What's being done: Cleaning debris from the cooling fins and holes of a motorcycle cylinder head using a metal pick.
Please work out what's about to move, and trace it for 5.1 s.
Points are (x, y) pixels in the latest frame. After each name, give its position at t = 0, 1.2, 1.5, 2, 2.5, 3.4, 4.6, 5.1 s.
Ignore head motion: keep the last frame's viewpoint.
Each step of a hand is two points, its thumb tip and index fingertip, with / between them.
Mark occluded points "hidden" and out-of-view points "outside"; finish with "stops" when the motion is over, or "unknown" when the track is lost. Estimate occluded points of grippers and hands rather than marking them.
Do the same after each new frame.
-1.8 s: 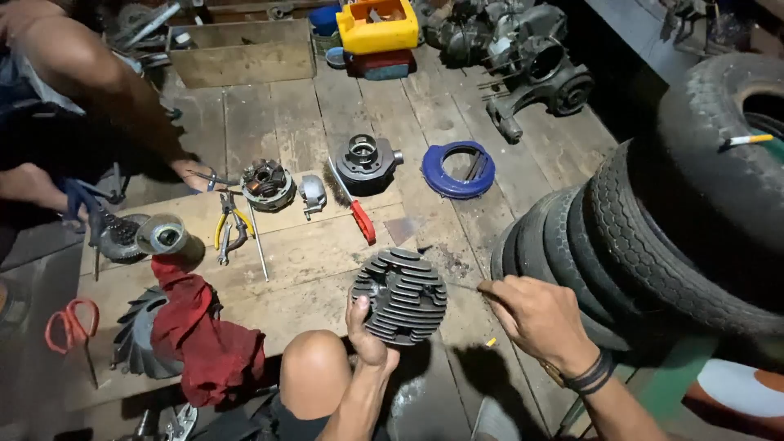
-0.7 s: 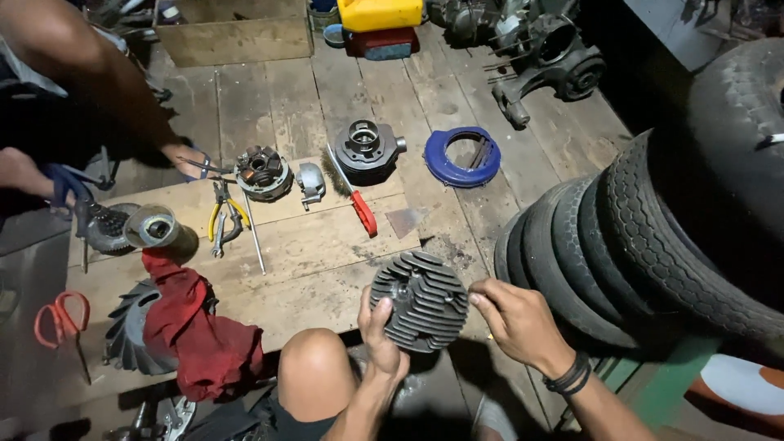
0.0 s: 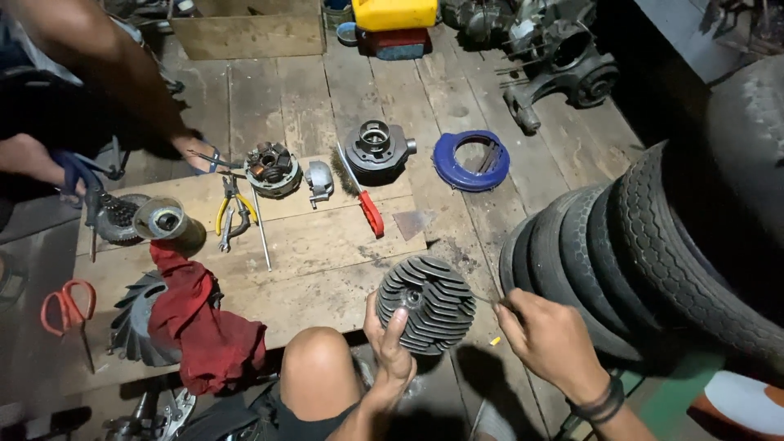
finned motorcycle cylinder head: (426, 305) (422, 302) (412, 298) (415, 298) (408, 295) (413, 298) (409, 319) (401, 315)
thin metal pick: (490, 301) (476, 298) (516, 293) (486, 297) (500, 293) (488, 287) (496, 305) (494, 303)
left hand: (403, 312)/(394, 286) (397, 307)/(392, 286) (380, 302)/(379, 280) (381, 299)/(386, 283) (375, 296)/(380, 281) (368, 296)/(399, 275) (366, 319)/(397, 296) (364, 320)/(371, 295)
right hand: (500, 311)/(519, 322) (479, 303)/(485, 304) (527, 290)/(542, 301) (498, 303)/(505, 303) (517, 302)/(537, 311) (507, 296)/(505, 292) (514, 314)/(514, 298) (516, 308)/(519, 304)

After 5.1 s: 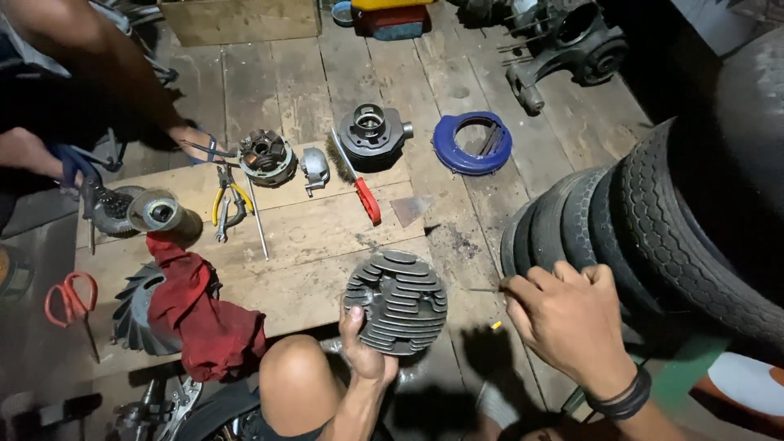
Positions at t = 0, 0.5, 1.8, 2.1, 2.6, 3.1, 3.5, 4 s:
finned motorcycle cylinder head: (396, 303) (386, 299) (364, 228) (360, 229) (358, 228) (360, 229) (364, 235) (371, 235)
thin metal pick: (489, 290) (484, 268) (463, 226) (444, 228) (439, 225) (456, 218) (444, 229) (438, 235)
left hand: (358, 309)/(365, 284) (346, 305)/(361, 276) (309, 224)/(334, 199) (308, 228)/(338, 203) (306, 227)/(338, 202) (312, 230)/(342, 207) (322, 240)/(334, 218) (331, 238)/(339, 215)
right hand: (512, 295)/(515, 290) (505, 275)/(508, 268) (470, 228)/(474, 221) (461, 231)/(466, 232) (454, 227)/(458, 229) (462, 220)/(476, 218) (461, 231)/(464, 228) (455, 235)/(455, 237)

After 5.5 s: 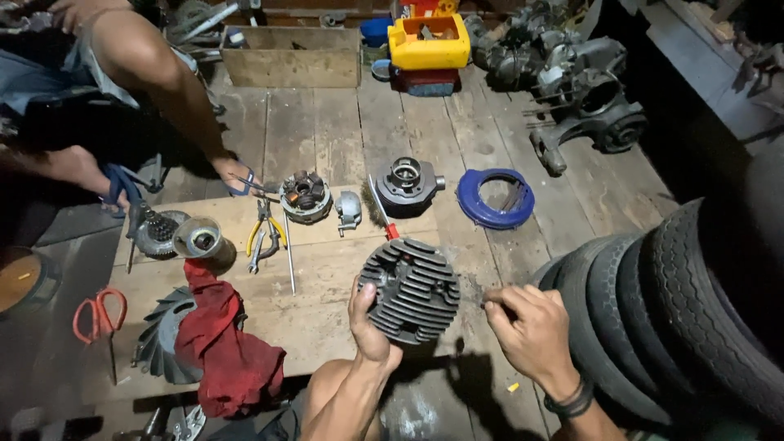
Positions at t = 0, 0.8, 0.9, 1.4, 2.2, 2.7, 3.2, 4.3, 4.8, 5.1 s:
finned motorcycle cylinder head: (409, 290) (404, 288) (402, 287) (408, 292) (414, 292) (411, 292) (418, 295) (417, 299) (427, 306) (427, 306)
thin metal pick: (475, 299) (474, 292) (471, 290) (470, 297) (483, 301) (479, 301) (480, 307) (484, 311) (492, 320) (487, 318)
left hand: (372, 286)/(385, 260) (369, 291)/(374, 274) (368, 291)/(371, 276) (373, 289)/(384, 259) (382, 288)/(387, 272) (377, 289)/(383, 274) (385, 291)/(391, 268) (376, 291)/(390, 276) (387, 300)/(398, 280) (388, 298)/(397, 278)
right hand: (491, 305)/(486, 304) (490, 299)/(489, 297) (488, 301)/(485, 294) (486, 308)/(480, 298) (501, 309)/(501, 315) (497, 306)/(492, 306) (497, 310)/(489, 309) (499, 323)/(505, 327) (502, 330)/(504, 330) (498, 327)/(500, 325)

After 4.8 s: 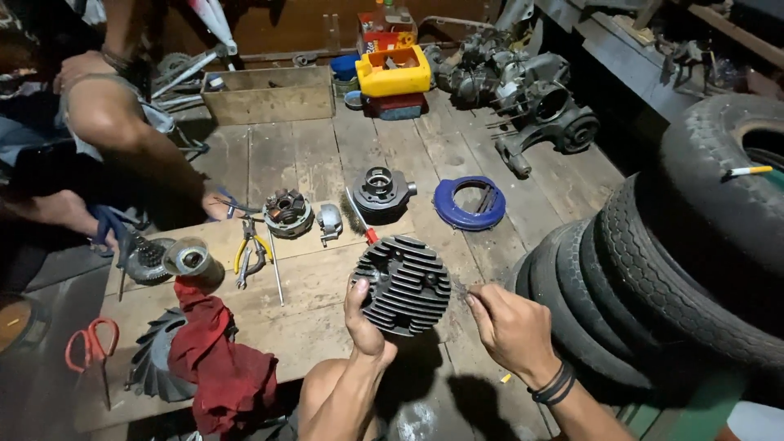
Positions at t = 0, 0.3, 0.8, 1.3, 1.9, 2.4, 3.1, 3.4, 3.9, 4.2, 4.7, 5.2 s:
thin metal pick: (462, 292) (458, 290) (457, 290) (464, 287) (457, 290) (459, 288) (458, 295) (488, 288) (459, 291) (463, 296) (462, 294) (459, 289)
right hand: (471, 298)/(475, 299) (468, 296)/(470, 296) (469, 295)/(468, 295) (482, 295)/(482, 296) (469, 294)/(469, 295) (469, 293)/(474, 295) (470, 299)/(469, 298) (497, 294)/(497, 297) (470, 294)/(473, 293) (472, 298)/(475, 300) (471, 301)/(472, 299) (470, 292)/(475, 297)

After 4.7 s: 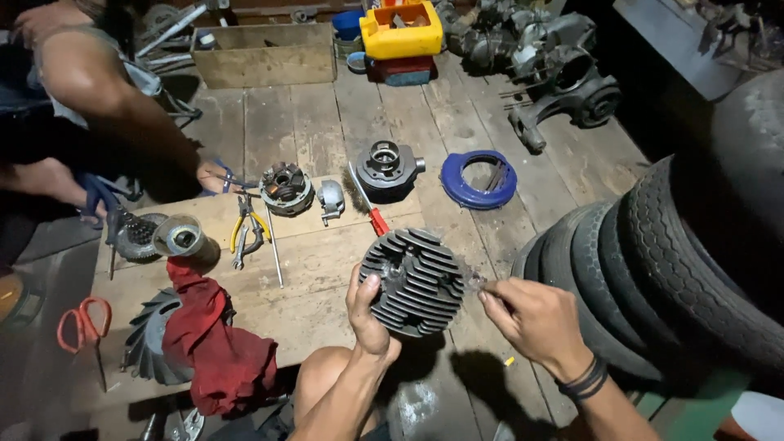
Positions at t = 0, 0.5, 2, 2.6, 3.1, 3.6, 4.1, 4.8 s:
finned motorcycle cylinder head: (412, 282) (412, 276) (330, 271) (351, 274) (350, 272) (345, 265) (344, 267) (348, 271)
thin metal pick: (474, 288) (471, 283) (443, 248) (443, 263) (434, 235) (415, 266) (432, 250) (420, 260)
left hand: (376, 279)/(381, 265) (376, 271)/(381, 261) (288, 266)/(304, 257) (307, 269)/(325, 258) (306, 274)/(325, 258) (295, 276)/(322, 247) (295, 277)/(318, 249) (301, 277)/(326, 249)
right hand: (483, 296)/(485, 293) (483, 287)/(488, 292) (458, 248)/(455, 251) (454, 267)/(460, 271) (452, 241)/(446, 236) (435, 267)/(432, 264) (447, 254)/(448, 253) (438, 265)/(435, 261)

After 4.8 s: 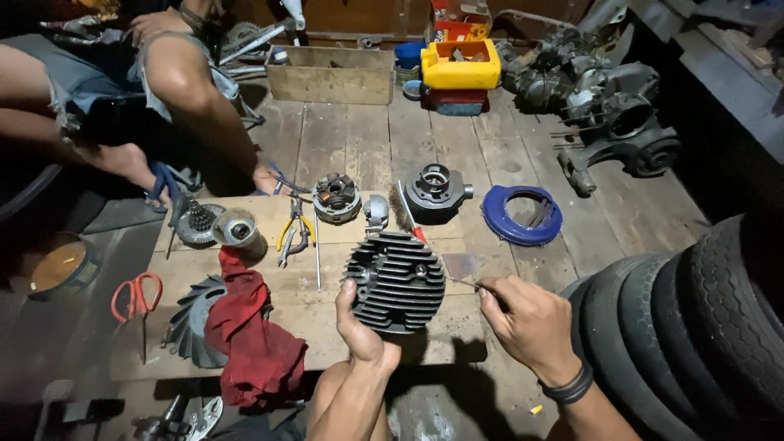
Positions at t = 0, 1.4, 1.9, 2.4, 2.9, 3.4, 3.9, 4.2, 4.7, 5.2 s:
finned motorcycle cylinder head: (394, 283) (405, 286) (411, 287) (415, 291) (415, 291) (425, 288) (439, 298) (427, 293) stops
thin metal pick: (467, 283) (510, 271) (496, 291) (484, 309) (483, 307) (483, 304) (491, 316) (481, 311) (475, 316) (486, 317)
left hand: (349, 281)/(375, 259) (356, 284)/(381, 262) (368, 285)/(391, 263) (375, 291)/(383, 273) (378, 293)/(378, 271) (390, 289)/(388, 269) (404, 292)/(406, 271) (391, 290)/(395, 273) (382, 290)/(385, 271) (388, 287)/(390, 265)
right hand: (486, 290)/(482, 286) (524, 289)/(520, 279) (514, 305)/(516, 296) (503, 317)/(502, 308) (495, 317)/(496, 309) (495, 311)/(497, 309) (497, 322)/(497, 321) (490, 319)/(496, 318) (487, 319)/(488, 330) (502, 323)/(501, 333)

